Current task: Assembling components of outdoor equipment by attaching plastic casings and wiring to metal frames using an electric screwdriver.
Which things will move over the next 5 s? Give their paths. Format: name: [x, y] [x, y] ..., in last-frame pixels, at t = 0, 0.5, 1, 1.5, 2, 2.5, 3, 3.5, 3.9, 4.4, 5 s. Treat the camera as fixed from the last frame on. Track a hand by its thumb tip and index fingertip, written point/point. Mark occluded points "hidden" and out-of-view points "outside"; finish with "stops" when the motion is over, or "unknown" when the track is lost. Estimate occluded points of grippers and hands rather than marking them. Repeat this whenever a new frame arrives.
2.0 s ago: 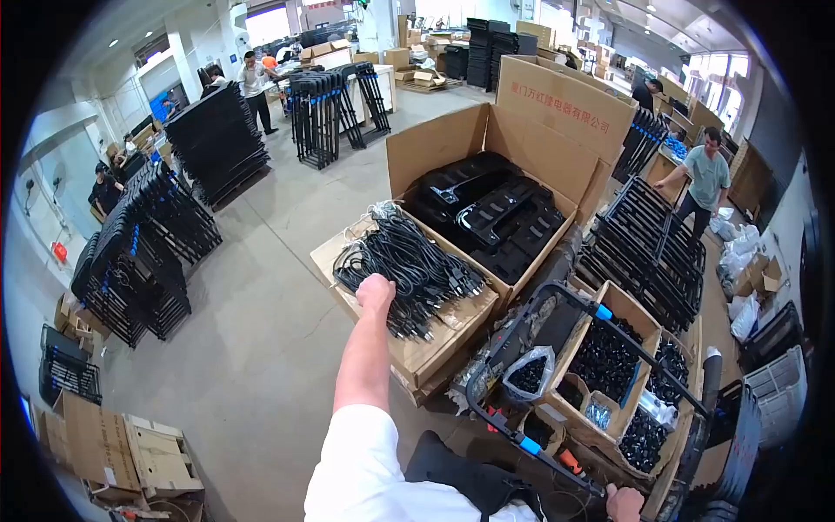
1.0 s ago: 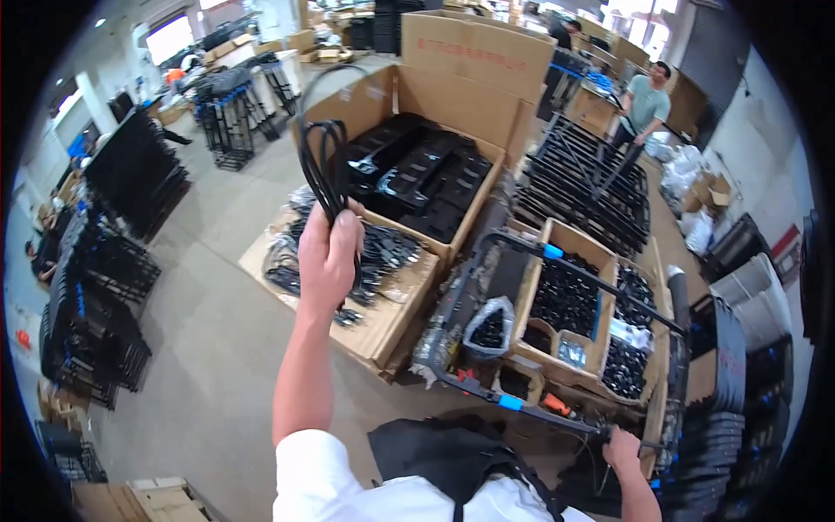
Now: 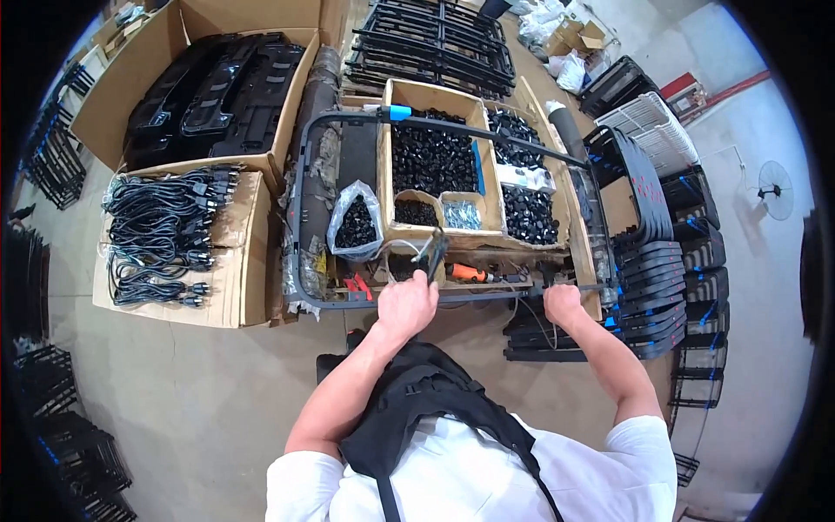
black power cord: [432, 258] [441, 260] [439, 253] [437, 260] [460, 254] [458, 267] [469, 278] [472, 298] [505, 354] [464, 382] [480, 375]
left hand: [436, 287]/[421, 290] [439, 288]/[422, 287] [440, 280]/[422, 281] [436, 286]/[417, 289] [452, 287]/[448, 296] [446, 285]/[455, 306] [453, 302]/[458, 321] [443, 350]/[442, 366] [405, 372]/[388, 341] [442, 380]/[437, 369] [460, 386]/[483, 355]
right hand: [548, 300]/[548, 297] [550, 298]/[550, 295] [539, 294]/[540, 289] [519, 295]/[527, 289] [516, 224]/[491, 215] [484, 177]/[468, 187] [527, 174]/[520, 178] [553, 165]/[543, 168] [502, 274]/[499, 297] [474, 377]/[485, 391] [477, 362]/[494, 375]

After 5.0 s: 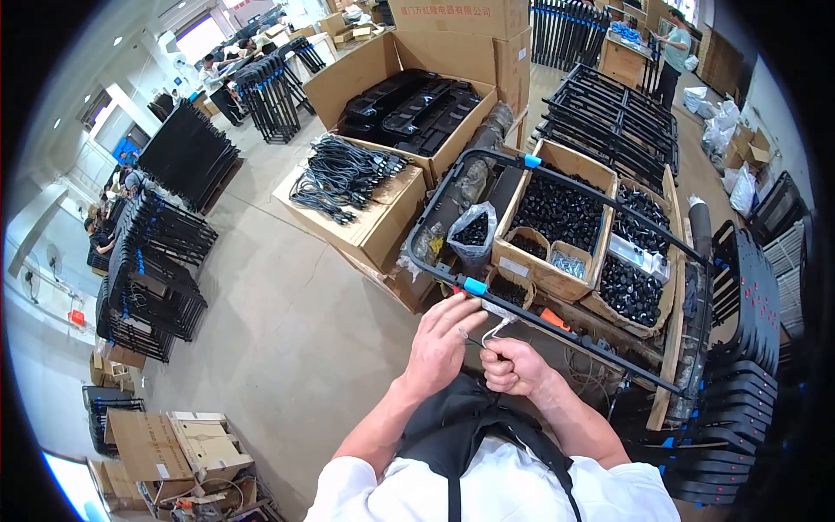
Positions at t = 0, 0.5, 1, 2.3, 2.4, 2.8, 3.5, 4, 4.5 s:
black power cord: [480, 343] [467, 358] [462, 336] [435, 321] [433, 320] [426, 316] [426, 311] [426, 319] [422, 304]
left hand: [458, 337]/[480, 309] [458, 328]/[464, 336] [446, 320]/[456, 315] [437, 289]/[445, 296] [437, 290]/[444, 297] [435, 289]/[439, 297] [433, 287]/[439, 297] [417, 332]/[425, 327] [414, 326]/[417, 333]
right hand: [489, 341]/[495, 359] [468, 357]/[472, 374] [470, 335]/[469, 347] [442, 329]/[440, 340] [439, 329]/[437, 341] [432, 324]/[428, 338] [428, 318]/[422, 330] [432, 301]/[423, 306] [446, 262]/[455, 266]

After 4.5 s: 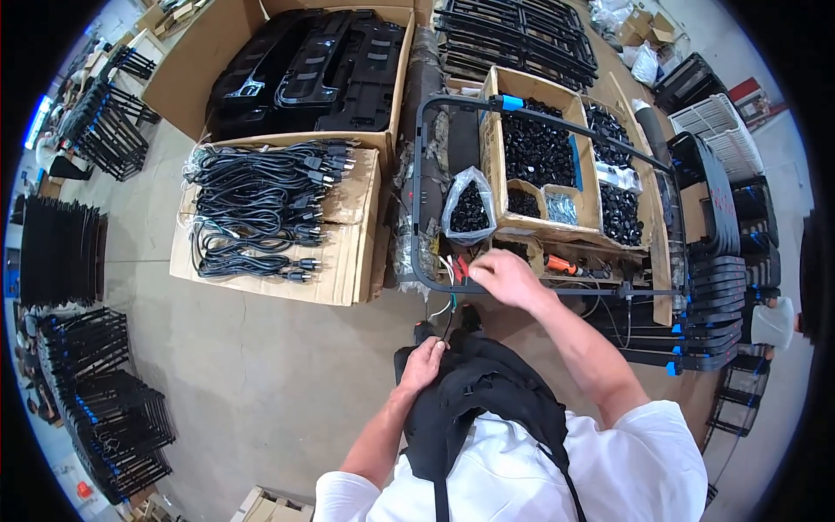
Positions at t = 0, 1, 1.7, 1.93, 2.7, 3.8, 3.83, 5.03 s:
black power cord: [449, 324] [445, 286] [439, 283] [442, 282] [454, 303] [451, 307] [450, 308] [443, 305]
small black plastic cord clip: hidden hidden hidden hidden [459, 206] [479, 319] [477, 317] [438, 300]
left hand: [443, 344]/[444, 347] [440, 312]/[445, 310] [442, 298]/[448, 301] [446, 297]/[451, 299] [446, 296]/[453, 299] [448, 295]/[450, 300] [448, 295]/[449, 300] [447, 312]/[447, 309]
right hand: [472, 273]/[475, 269] [455, 186]/[445, 195] [416, 232]/[422, 242] [417, 232]/[425, 240] [470, 213]/[463, 213] [481, 326]/[477, 325] [478, 321]/[474, 321] [449, 306]/[444, 299]

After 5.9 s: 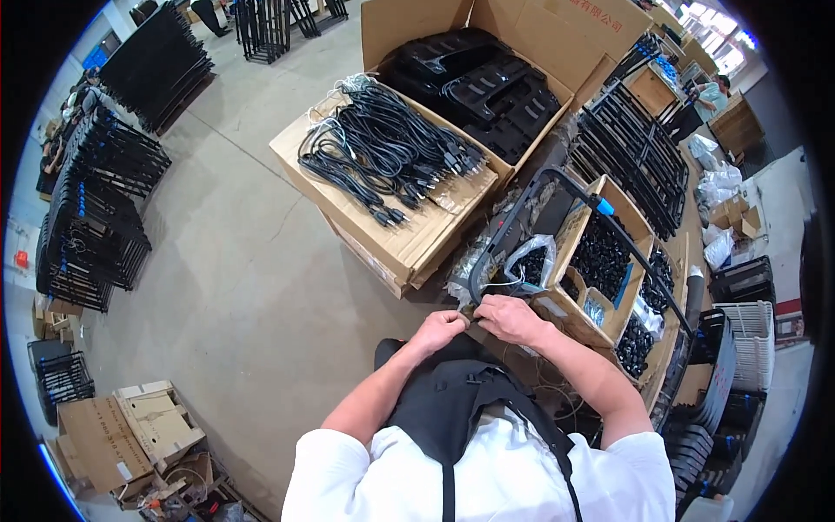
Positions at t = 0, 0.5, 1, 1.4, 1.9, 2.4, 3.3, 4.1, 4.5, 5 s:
black power cord: [471, 317] [466, 325] [465, 324] [460, 333] [457, 340] [454, 332] [436, 314] [446, 299] [482, 291] [488, 290]
black metal tube frame with blue clips: [587, 287] [587, 287] [587, 287] [587, 287] [587, 287] [587, 287] [587, 287] [587, 287] [587, 310] [587, 316]
small black plastic cord clip: [474, 317] [467, 325] [466, 323] [463, 331] [481, 327] [474, 323] hidden hidden hidden hidden
red-handled pliers: [490, 308] [490, 308] [490, 308] [490, 308] [493, 312] [479, 367] [479, 354] [485, 357] [477, 351] [478, 347]
left hand: [463, 326]/[466, 329] [460, 327]/[465, 333] [462, 328]/[464, 334] [460, 331]/[459, 337] [458, 337]/[457, 343] [466, 332]/[466, 340] [463, 328]/[466, 336] [471, 306]/[464, 308] [504, 296]/[491, 289] [507, 298]/[488, 293]
right hand: [482, 324]/[479, 316] [477, 327]/[473, 319] [473, 326]/[476, 323] [472, 341]/[472, 331] [485, 315]/[496, 308] [468, 371]/[470, 371] [471, 379]/[488, 349] [469, 379]/[493, 347] [453, 368]/[487, 339] [451, 361]/[485, 337]

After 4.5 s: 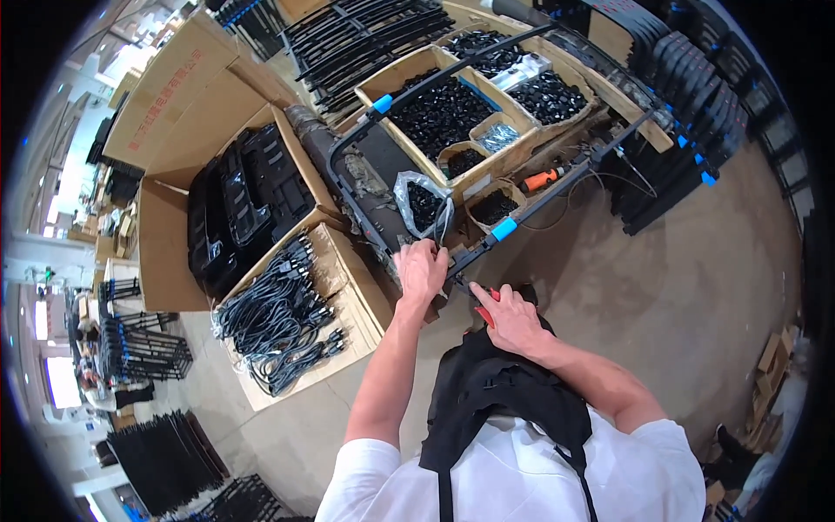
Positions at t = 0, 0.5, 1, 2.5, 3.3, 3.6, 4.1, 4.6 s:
black power cord: [440, 254] [440, 249] [441, 243] [464, 311] stops
red-handled pliers: [480, 304] [477, 302] [471, 305] [457, 265] [457, 253] stops
black vented plastic casing: [243, 193] [243, 193] [243, 193] [243, 193] [240, 193] [216, 184] [262, 254] [410, 204]
left hand: [441, 249]/[432, 258] [444, 246]/[435, 261] [442, 243]/[434, 258] [409, 250]/[389, 250] [271, 235]/[263, 228] [232, 226]/[224, 226] [192, 279]/[181, 270] [279, 241]/[267, 228]
right hand: [495, 324]/[476, 284] [488, 323]/[473, 286] [485, 324]/[475, 282] [460, 282]/[464, 285] [551, 267]/[550, 266] [546, 284]/[548, 279] [395, 202]/[355, 147] [444, 198]/[451, 203]

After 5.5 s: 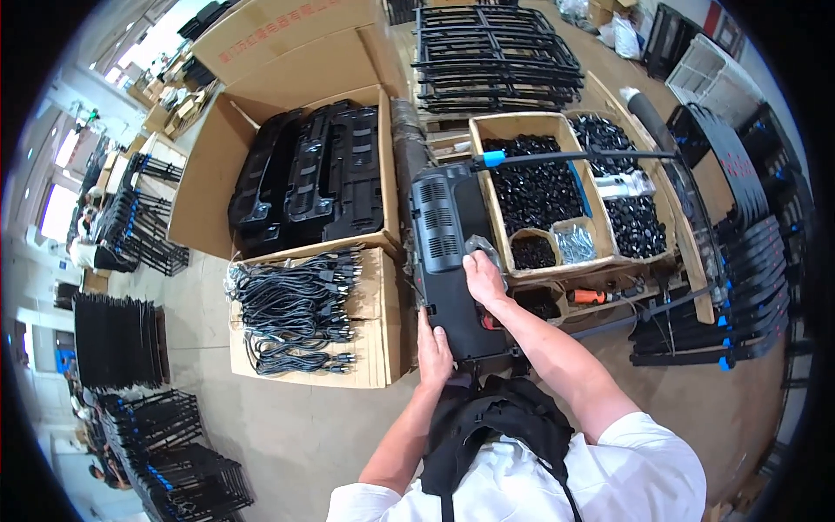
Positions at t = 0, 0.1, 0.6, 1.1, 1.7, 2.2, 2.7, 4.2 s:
orange electric screwdriver: [588, 296] [588, 296] [588, 296] [588, 296] [602, 290] [624, 337] [640, 367] [464, 263]
handful of small black screws: hidden hidden hidden hidden [532, 307] [537, 300] [535, 332] [466, 296]
left hand: [439, 328]/[422, 309] [437, 329]/[420, 309] [528, 384]/[530, 380] [536, 305]/[534, 297] [536, 315]/[535, 309] [533, 287]/[541, 291] [533, 319]/[541, 319] [448, 274]/[463, 269]
right hand: [467, 255]/[470, 258] [464, 256]/[467, 258] [602, 333]/[595, 343] [580, 304]/[574, 308] [594, 288]/[590, 290] [616, 341]/[612, 334] [612, 384]/[620, 351] [480, 283]/[479, 246]

